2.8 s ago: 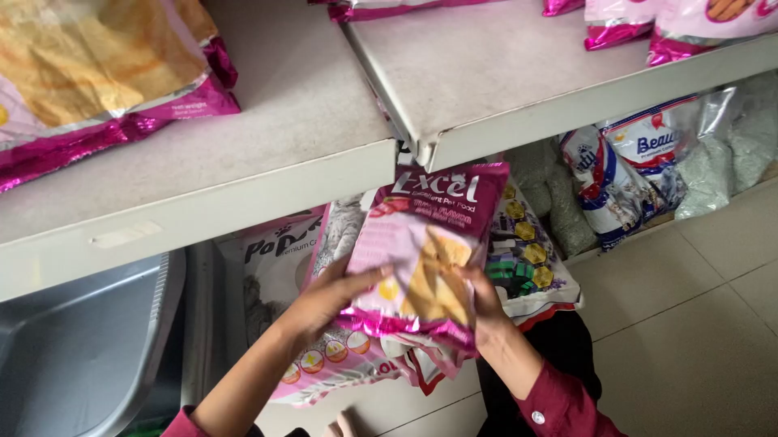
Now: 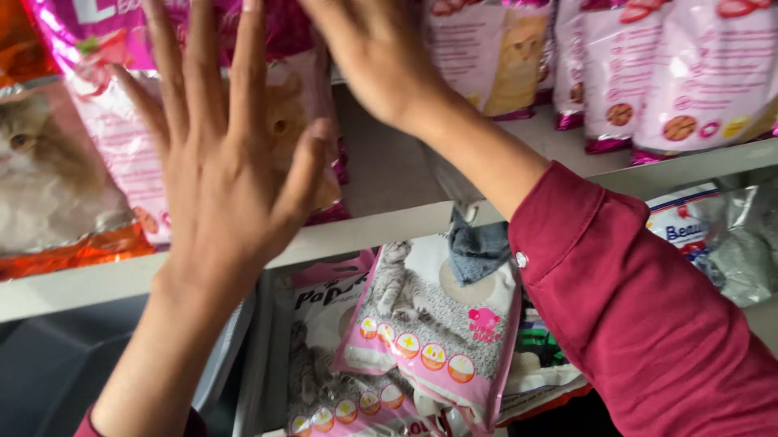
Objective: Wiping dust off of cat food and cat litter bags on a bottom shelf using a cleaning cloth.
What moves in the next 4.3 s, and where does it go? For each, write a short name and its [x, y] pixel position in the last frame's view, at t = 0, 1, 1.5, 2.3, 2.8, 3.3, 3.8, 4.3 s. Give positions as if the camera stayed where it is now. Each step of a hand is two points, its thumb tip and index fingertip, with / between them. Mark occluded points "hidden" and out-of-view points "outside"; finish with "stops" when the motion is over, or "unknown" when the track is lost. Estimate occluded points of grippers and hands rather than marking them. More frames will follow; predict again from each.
pink Excel cat food bag: [201, 91] [242, 155] stops
pink Excel cat food bag: [486, 49] outside [718, 219] [471, 342] [463, 334] [436, 291] [448, 280] [468, 253]
blue-grey cleaning cloth: [478, 249] [478, 249] [478, 249] [478, 249] [478, 249] [478, 249] [508, 256] [434, 270]
left hand: [332, 124]/[254, 2] outside/[418, 26] [614, 364]/[559, 227] [456, 337]/[430, 332] [447, 328]/[454, 329] [430, 335]/[382, 281] [441, 327]/[407, 266] [432, 329]/[435, 298]
right hand: outside [507, 36]/[539, 9] [671, 280]/[656, 231] [502, 332]/[492, 324] [494, 325]/[487, 312] [480, 297]/[484, 267] [537, 235]/[532, 230] [437, 305]/[433, 272]

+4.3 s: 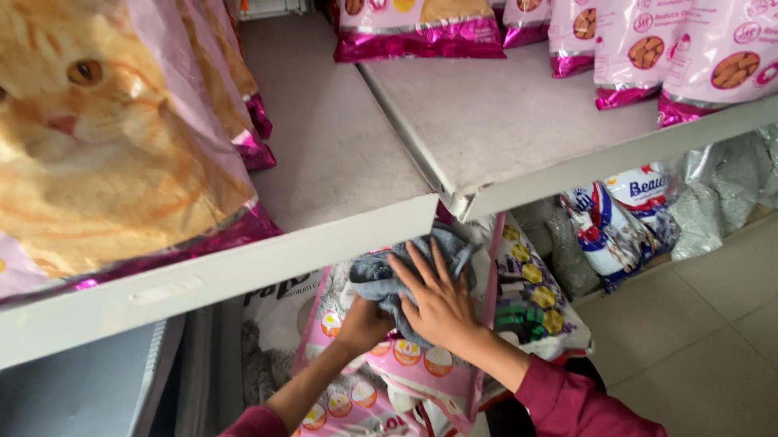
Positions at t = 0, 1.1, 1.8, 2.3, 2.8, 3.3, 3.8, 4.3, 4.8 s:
pink Excel cat food bag: [432, 231] [419, 277] [426, 294] [436, 296] [445, 327] [438, 295] [412, 252] [413, 253] [427, 231]
blue-grey cleaning cloth: [407, 273] [402, 261] hidden hidden hidden hidden [421, 223] [402, 231] [387, 259]
left hand: [398, 317]/[400, 284] [412, 317]/[368, 263] [418, 326]/[391, 282] [414, 296]/[406, 273] [426, 301]/[420, 268] [417, 321]/[400, 282] [401, 321]/[364, 269] [397, 319]/[370, 278] [387, 319]/[361, 292]
right hand: [403, 294]/[396, 258] [387, 225]/[396, 214] [412, 252]/[417, 241] [426, 295]/[430, 281] [426, 259]/[432, 241] [402, 243]/[412, 208] [386, 224]/[386, 188] [389, 227]/[384, 209] [378, 302]/[386, 276]

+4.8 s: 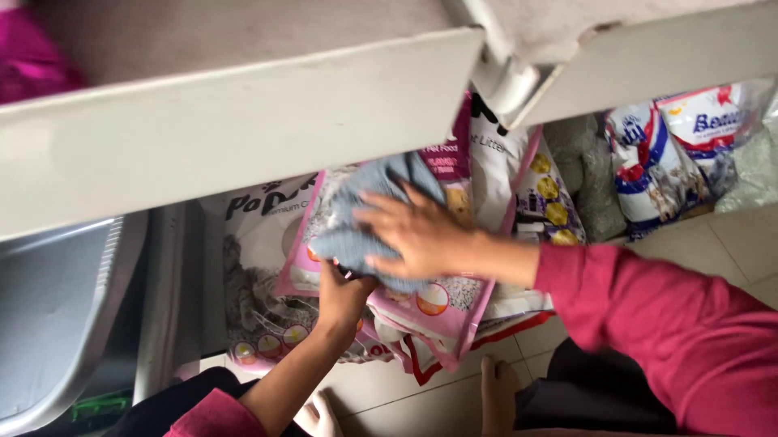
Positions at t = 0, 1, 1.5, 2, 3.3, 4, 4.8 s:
pink Excel cat food bag: [440, 176] [422, 199] [414, 211] [384, 212] [451, 224] [461, 207] [451, 202]
blue-grey cleaning cloth: [377, 218] [405, 157] [438, 165] [323, 188] [413, 196] [408, 199] [381, 222]
left hand: [381, 276]/[353, 242] [362, 258]/[358, 241] [363, 251]/[369, 243] [406, 267]/[377, 246] [418, 296]/[371, 224] [403, 279]/[368, 221] [336, 216]/[375, 218]
right hand: [371, 257]/[385, 227] [376, 139]/[376, 119] [416, 187]/[426, 158] [320, 187]/[320, 149] [398, 236]/[422, 219] [403, 247]/[417, 214] [384, 285]/[369, 240]

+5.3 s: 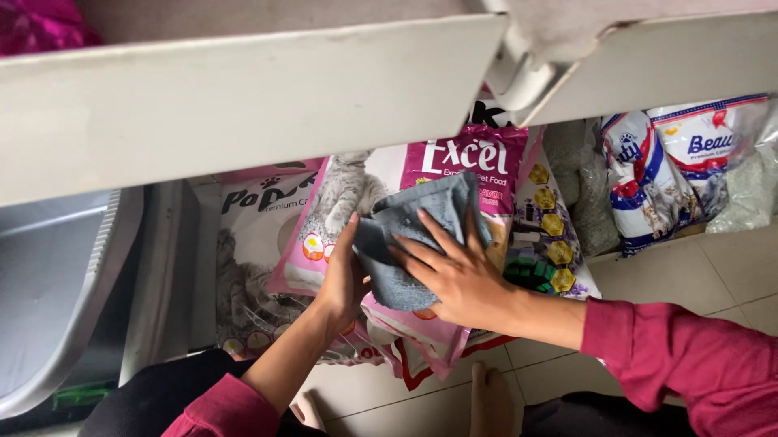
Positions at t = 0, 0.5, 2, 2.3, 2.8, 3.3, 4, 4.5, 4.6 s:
pink Excel cat food bag: [462, 194] [456, 192] [445, 201] [437, 203] [447, 202] [441, 217] [437, 217] [444, 198] [452, 171]
blue-grey cleaning cloth: [416, 237] [395, 224] [465, 169] [435, 169] [450, 144] [409, 175] [418, 182] [423, 189] [408, 213]
left hand: [352, 220]/[386, 230] [330, 213]/[367, 210] [391, 240]/[382, 218] [388, 240]/[378, 211] [396, 240]/[388, 222] [386, 247]/[348, 196] [384, 244]/[331, 199] [379, 249]/[334, 199] [385, 246]/[357, 205]
right hand: [435, 296]/[397, 253] [417, 251]/[400, 243] [470, 177]/[474, 154] [434, 208]/[460, 204] [439, 123]/[452, 105] [396, 208]/[410, 182] [415, 217]/[418, 186] [400, 235]/[422, 214] [395, 291]/[385, 235]

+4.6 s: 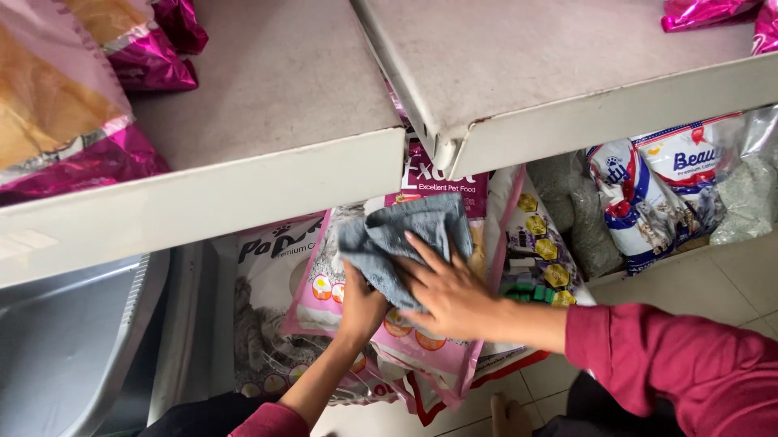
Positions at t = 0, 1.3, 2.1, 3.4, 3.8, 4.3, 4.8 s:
pink Excel cat food bag: [444, 200] [446, 191] [439, 207] [448, 204] [441, 246] [440, 252] [449, 218]
blue-grey cleaning cloth: [407, 243] [430, 235] [425, 265] [408, 257] [421, 243] [434, 228] [421, 270]
left hand: [390, 275]/[361, 239] [383, 276]/[336, 233] [390, 281]/[342, 233] [388, 279]/[353, 238] [397, 274]/[349, 242] [393, 275]/[350, 239] [391, 279]/[353, 235]
right hand: [401, 317]/[388, 265] [400, 285]/[403, 234] [405, 321]/[390, 265] [401, 289]/[397, 247] [402, 201]/[401, 184] [434, 225]/[441, 190] [430, 335]/[412, 284]

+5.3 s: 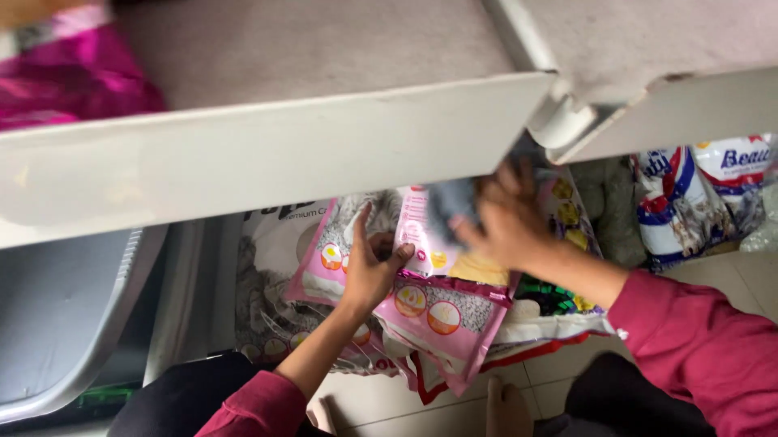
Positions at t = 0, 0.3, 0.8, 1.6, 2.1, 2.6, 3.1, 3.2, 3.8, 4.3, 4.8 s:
pink Excel cat food bag: [450, 237] [448, 230] [468, 171] [459, 164] [438, 215] [468, 182] [455, 182] [451, 203] [454, 196] [454, 202] [473, 158]
blue-grey cleaning cloth: [462, 204] [420, 192] [433, 220] [436, 212] [578, 151] [614, 144] [446, 130] [445, 147] [465, 120] [445, 190] [439, 212]
left hand: [409, 249]/[369, 209] [401, 244]/[366, 207] [399, 255]/[362, 204] [391, 252]/[374, 211] [412, 227]/[419, 216] [495, 282]/[504, 232] [426, 248]/[407, 214] [406, 246]/[387, 224] [400, 250]/[396, 239] [393, 250]/[391, 234] [393, 253]/[393, 243]
right hand: [455, 225]/[464, 189] [412, 205]/[413, 171] [420, 259]/[418, 224] [431, 247]/[424, 217] [592, 106]/[588, 99] [639, 85]/[628, 75] [462, 136]/[469, 135] [455, 163]/[464, 146] [476, 126]/[480, 132] [447, 223]/[453, 201] [422, 244]/[438, 227]

